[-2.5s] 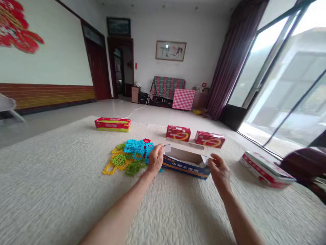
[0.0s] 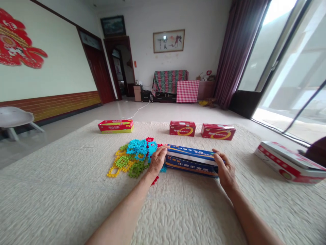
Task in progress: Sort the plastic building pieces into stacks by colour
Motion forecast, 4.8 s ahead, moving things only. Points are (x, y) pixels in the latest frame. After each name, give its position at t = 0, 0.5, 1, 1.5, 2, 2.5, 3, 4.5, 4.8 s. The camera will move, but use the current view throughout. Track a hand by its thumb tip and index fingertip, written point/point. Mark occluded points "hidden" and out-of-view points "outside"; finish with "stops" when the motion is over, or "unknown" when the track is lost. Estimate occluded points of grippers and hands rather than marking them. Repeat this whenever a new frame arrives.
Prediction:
blue cardboard battery box: (192, 161) (192, 159) (193, 161) (151, 157) (125, 158) (126, 158) (126, 158) (120, 159) (119, 160)
left hand: (165, 148)/(170, 148) (167, 149)/(171, 148) (168, 150)/(173, 149) (126, 144)/(133, 144) (101, 151)/(108, 148) (102, 153)/(109, 149) (106, 152)/(110, 148) (100, 151)/(105, 145) (101, 152)/(103, 145)
right hand: (215, 154)/(211, 153) (216, 155)/(214, 152) (218, 156)/(216, 153) (171, 151)/(175, 146) (146, 154)/(152, 148) (145, 157)/(152, 148) (143, 159)/(152, 148) (139, 162)/(141, 156) (136, 163)/(139, 156)

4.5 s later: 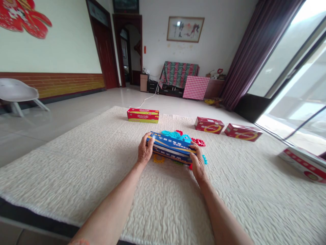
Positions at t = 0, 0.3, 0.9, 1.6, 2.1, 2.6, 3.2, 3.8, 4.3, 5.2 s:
blue cardboard battery box: (171, 148) (170, 149) (170, 150) (169, 148) (170, 146) (170, 146) (183, 120) (179, 120) stops
red and yellow-green cardboard box: (143, 115) (143, 115) (143, 115) (143, 115) (143, 115) (143, 115) (143, 115) (143, 115) (145, 116) (150, 117)
left hand: (152, 138)/(151, 133) (152, 139)/(150, 133) (151, 142)/(150, 134) (149, 141)/(147, 134) (149, 141)/(147, 133) (149, 141)/(146, 134) (168, 122)/(165, 111) (167, 121)/(165, 114) (138, 112)/(139, 108) (127, 114)/(126, 116)
right hand: (192, 153)/(190, 147) (190, 153)/(190, 147) (187, 155)/(189, 147) (181, 155)/(188, 145) (182, 155)/(187, 145) (181, 158)/(188, 144) (194, 125)/(200, 120) (187, 125)/(192, 120) (169, 121)/(168, 114) (164, 125)/(168, 113)

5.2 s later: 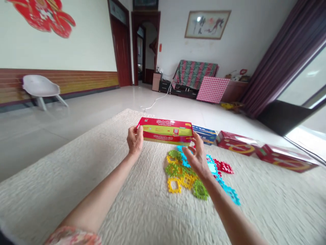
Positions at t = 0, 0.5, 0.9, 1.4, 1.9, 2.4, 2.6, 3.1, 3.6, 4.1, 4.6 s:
red and yellow-green cardboard box: (166, 131) (188, 177) (190, 194) (176, 174) (167, 169) (166, 169) (165, 170) (165, 174) (166, 169) (166, 173) (165, 179)
left hand: (140, 127)/(139, 128) (153, 170)/(150, 169) (152, 190)/(150, 188) (142, 170)/(142, 169) (139, 170)/(146, 154) unknown
right hand: (185, 148)/(192, 132) (217, 214)/(232, 197) (224, 237)/(236, 220) (207, 204)/(211, 194) (189, 183)/(184, 167) (186, 182)/(180, 166) (187, 181)/(181, 169) (192, 174)/(184, 168) (205, 150)/(194, 156) (197, 164)/(196, 164) (195, 194)/(196, 190)

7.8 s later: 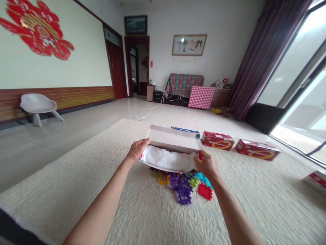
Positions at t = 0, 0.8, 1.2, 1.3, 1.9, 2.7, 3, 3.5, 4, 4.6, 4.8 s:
red and yellow-green cardboard box: (170, 151) (149, 164) (149, 162) (149, 163) (148, 167) (147, 173) (147, 174) (148, 173) stops
left hand: (149, 139)/(146, 148) (128, 152)/(129, 156) (121, 147)/(131, 148) (122, 148)/(131, 148) (124, 155)/(128, 149) (124, 159)/(128, 154) (119, 158)/(126, 151) (121, 159)/(129, 153) (121, 167)/(128, 154) (125, 167)/(129, 162) (126, 169)/(130, 161)
right hand: (196, 156)/(195, 155) (171, 166)/(171, 158) (180, 154)/(172, 152) (177, 155)/(172, 152) (175, 159)/(173, 153) (173, 173)/(172, 162) (172, 172)/(172, 162) (171, 174)/(172, 164) (174, 172)/(174, 162) (172, 181)/(172, 169) (174, 186)/(172, 169)

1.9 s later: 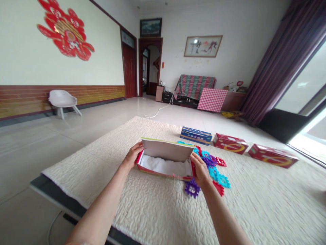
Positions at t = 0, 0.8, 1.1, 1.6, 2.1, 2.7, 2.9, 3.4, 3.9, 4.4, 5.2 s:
red and yellow-green cardboard box: (166, 160) (166, 165) (166, 165) (166, 165) (166, 165) (166, 166) (167, 166) (167, 140) (163, 134) (164, 128) (164, 128)
bunch of purple building pieces: (203, 169) (203, 169) (203, 169) (203, 169) (203, 169) (203, 169) (203, 169) (203, 169) (203, 169) (203, 169) (190, 169)
pile of blue, green, yellow and red building pieces: (211, 169) (211, 169) (211, 169) (211, 169) (211, 169) (211, 169) (211, 169) (211, 169) (211, 169) (211, 169) (205, 162)
left hand: (144, 148)/(146, 143) (144, 150)/(146, 147) (141, 149)/(145, 144) (142, 151)/(147, 146) (142, 158)/(146, 147) (145, 158)/(147, 154) (146, 159)/(148, 154) (150, 139)/(149, 135) (151, 136)/(148, 134) (154, 131)/(150, 129) (211, 157)/(215, 156)
right hand: (191, 155)/(187, 150) (189, 166)/(188, 157) (189, 165)/(188, 157) (188, 167)/(187, 159) (190, 166)/(189, 158) (188, 174)/(187, 164) (189, 178)/(187, 164) (183, 143)/(188, 134) (176, 139)/(177, 136) (179, 135)/(179, 129) (235, 167)/(231, 163)

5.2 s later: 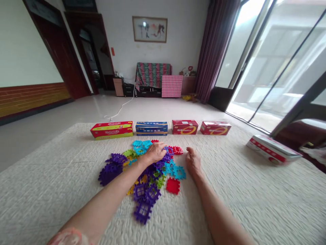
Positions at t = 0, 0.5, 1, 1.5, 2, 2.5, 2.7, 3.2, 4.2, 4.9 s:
bunch of purple building pieces: (139, 179) (135, 183) (135, 186) (127, 188) (121, 189) (116, 194) (113, 191) (112, 190) (94, 182) (95, 179)
pile of blue, green, yellow and red building pieces: (152, 165) (155, 159) (136, 163) (108, 164) (80, 177) outside outside (17, 230) (8, 192) (11, 189)
solid red square building piece: (173, 186) (173, 186) (173, 186) (173, 186) (173, 186) (146, 186) hidden hidden hidden hidden
left hand: (165, 150)/(169, 147) (176, 155)/(175, 153) (158, 157)/(159, 155) (136, 156)/(137, 155) (123, 159)/(127, 151) (117, 188)/(119, 176) (117, 187)/(118, 177) (116, 186)/(118, 179) (89, 176)/(97, 168) (90, 174)/(97, 165)
right hand: (188, 152)/(186, 148) (190, 152)/(186, 149) (164, 156)/(163, 152) (139, 153)/(137, 151) (138, 156)/(139, 152) (133, 212)/(143, 179) (133, 212)/(141, 181) (135, 210)/(143, 180) (100, 194)/(109, 166) (102, 188)/(108, 168)

